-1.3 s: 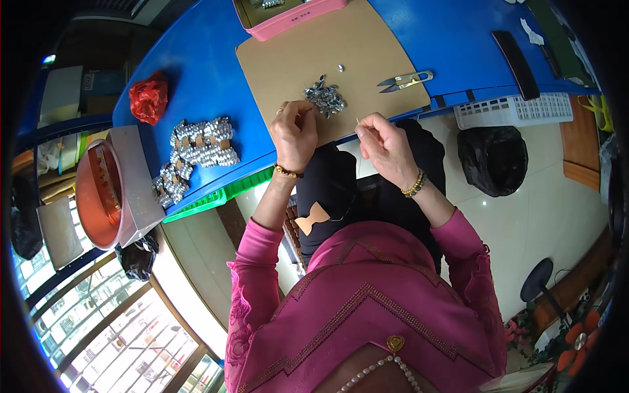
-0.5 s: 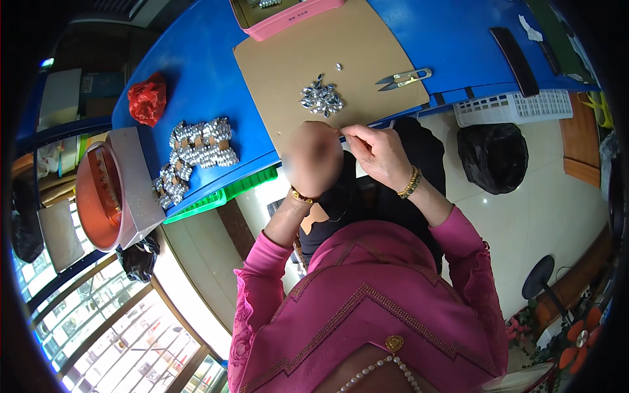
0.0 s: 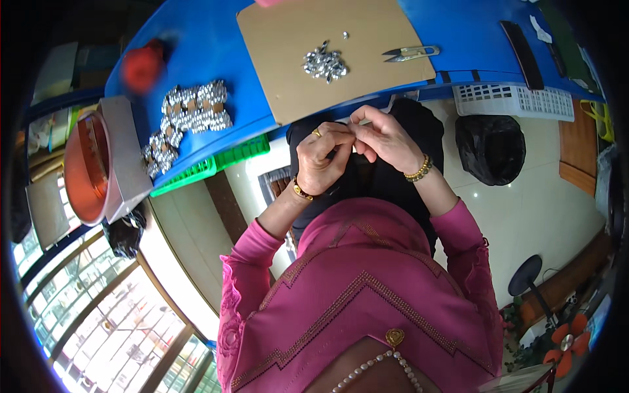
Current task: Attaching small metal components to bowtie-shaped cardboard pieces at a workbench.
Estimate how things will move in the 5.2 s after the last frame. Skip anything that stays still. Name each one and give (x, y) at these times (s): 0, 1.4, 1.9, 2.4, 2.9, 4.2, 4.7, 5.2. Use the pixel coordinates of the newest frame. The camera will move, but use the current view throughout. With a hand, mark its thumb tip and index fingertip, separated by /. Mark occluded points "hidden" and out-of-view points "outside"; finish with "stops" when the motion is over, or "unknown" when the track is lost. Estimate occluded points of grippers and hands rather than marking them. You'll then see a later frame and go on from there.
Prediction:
tan bowtie-shaped cardboard piece: hidden (300, 184) (300, 179) (314, 182) (293, 195) (286, 194) (299, 203) (327, 200)
sewing needle with thread: (350, 124) (561, 299) (574, 344) hidden hidden (317, 178) (325, 181) (342, 172)
small string of silver beads: hidden (468, 256) (453, 275) hidden hidden hidden hidden hidden
left hand: (348, 140)/(351, 137) (307, 172)/(314, 181) (302, 171)/(294, 187) (317, 177)/(306, 190) (303, 190)/(313, 191) (309, 185)/(313, 179) (319, 190)/(317, 185) (339, 190)/(341, 186)
right hand: (353, 134)/(354, 132) (565, 305)/(562, 309) (565, 358)/(564, 359) (351, 174)/(358, 168) (314, 185)/(319, 188) (325, 179)/(326, 177) (327, 180)/(327, 171) (340, 162)/(344, 161)

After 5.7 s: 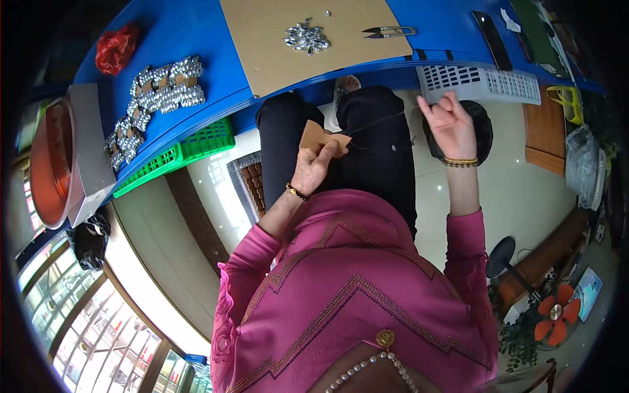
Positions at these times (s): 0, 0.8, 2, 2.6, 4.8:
tan bowtie-shaped cardboard piece: (325, 140) (299, 133) (308, 157) (317, 153) (329, 149)
sewing needle with thread: (442, 100) (506, 123) hidden hidden hidden
small string of silver beads: (395, 147) (319, 143) (326, 179) (340, 171) (353, 163)
left hand: (333, 141)/(342, 142) (306, 136)/(309, 134) (318, 167)/(316, 177) (330, 163)/(338, 162) (339, 165)/(343, 165)
right hand: (453, 95)/(450, 99) (517, 120)/(515, 124) (367, 163)/(362, 148) (345, 154)/(351, 160) (355, 145)/(360, 153)

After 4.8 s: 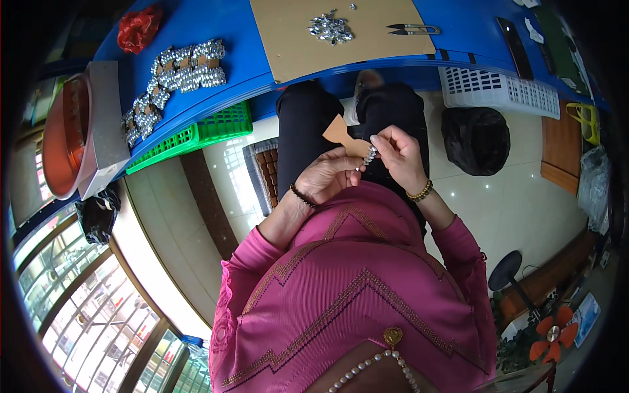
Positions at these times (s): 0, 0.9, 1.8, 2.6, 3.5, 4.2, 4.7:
tan bowtie-shaped cardboard piece: (347, 140) (352, 132) (354, 126) (359, 130) (359, 130) (357, 133) (366, 144)
left hand: (356, 156)/(360, 157) (363, 161)/(366, 152) (359, 143)/(364, 147) (367, 153)/(367, 157) (364, 150)/(368, 150) (367, 157)/(369, 153) (370, 164)/(372, 154)
right hand: (374, 138)/(378, 146) (379, 134)/(380, 144) (383, 133)/(385, 148) (388, 136)/(388, 147) (374, 153)/(379, 158) (393, 141)/(398, 150) (385, 144)/(385, 146)

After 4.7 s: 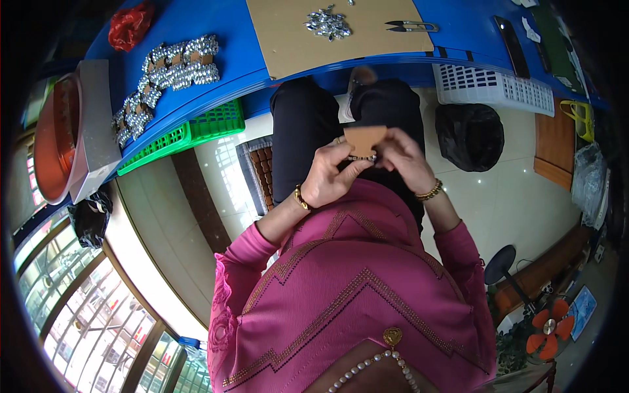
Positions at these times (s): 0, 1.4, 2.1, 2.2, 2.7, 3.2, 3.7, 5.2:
tan bowtie-shaped cardboard piece: (364, 141) (359, 195) (360, 196) (361, 197) (361, 143) (368, 143) (365, 140) (355, 123)
sewing needle with thread: hidden (366, 169) (368, 171) (368, 172) (379, 170) (383, 169) (380, 163) (365, 145)
small string of silver beads: (363, 158) hidden hidden hidden (373, 173) (378, 171) (373, 163) (362, 147)
left hand: (368, 162)/(370, 152) (348, 183)/(354, 165) (351, 185)/(357, 169) (352, 185)/(358, 169) (366, 172)/(372, 170) (369, 169)/(375, 170) (364, 159)/(371, 163) (368, 151)/(370, 148)
right hand: (381, 141)/(382, 143) (383, 169)/(389, 169) (386, 171)/(389, 171) (387, 171)/(390, 171) (382, 171)/(384, 173) (386, 168)/(387, 169) (384, 165)/(384, 164) (377, 150)/(376, 142)

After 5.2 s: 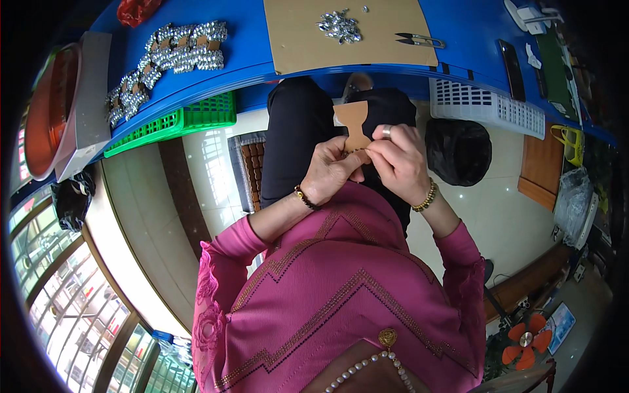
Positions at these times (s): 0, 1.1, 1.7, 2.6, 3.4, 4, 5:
tan bowtie-shaped cardboard piece: (355, 127) (301, 113) (311, 119) (322, 126) (339, 130) (343, 138) (305, 125)
sewing needle with thread: (364, 149) hidden (335, 132) (341, 140) hidden hidden (503, 211)
small string of silver beads: (359, 151) (320, 130) (319, 139) (324, 143) (341, 153) (342, 160) (315, 150)
left hand: (364, 155)/(367, 153) (319, 133)/(319, 133) (327, 138)/(322, 141) (330, 144)/(324, 141) (346, 156)/(349, 153) (337, 156)/(348, 159) (300, 140)/(309, 143)
right hand: (374, 155)/(375, 147) (385, 147)/(386, 146) (344, 141)/(347, 140) (346, 141)/(350, 140) (362, 135)/(361, 142) (358, 149)/(354, 152) (516, 208)/(515, 208)

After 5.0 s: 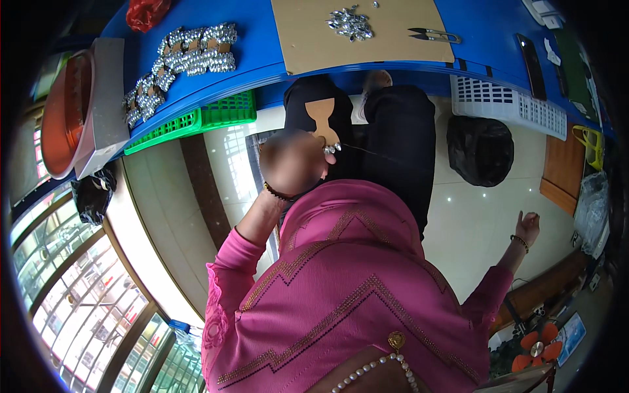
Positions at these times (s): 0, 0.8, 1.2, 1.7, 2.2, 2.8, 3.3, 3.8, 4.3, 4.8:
tan bowtie-shaped cardboard piece: (322, 123) (353, 137) (348, 142) (357, 150) (370, 153) (372, 155) (375, 154) (379, 155) (380, 169) (367, 200)
sewing needle with thread: (524, 217) (462, 184) (391, 155) (397, 144) (400, 155) (412, 145) (412, 146) (413, 145) (411, 158) (382, 172)
small string of silver beads: (332, 148) (357, 164) (356, 162) (360, 175) (373, 179) (375, 179) (375, 177) (377, 178) hidden hidden
left hand: (317, 138)/(326, 142) (345, 151)/(352, 160) (344, 154)/(353, 163) (350, 161)/(357, 170) (364, 174)/(369, 176) (368, 178)/(370, 178) (370, 181)/(373, 178) (374, 183)/(375, 178) (365, 171)/(369, 162) (355, 189)/(363, 173)
right hand: (537, 215)/(536, 215) (373, 167)/(371, 168) (394, 150)/(395, 162) (400, 146)/(402, 161) (397, 158)/(401, 170) (414, 147)/(414, 159) (413, 148)/(412, 159) (415, 147)/(414, 158) (434, 138)/(433, 148) (394, 175)/(398, 175)

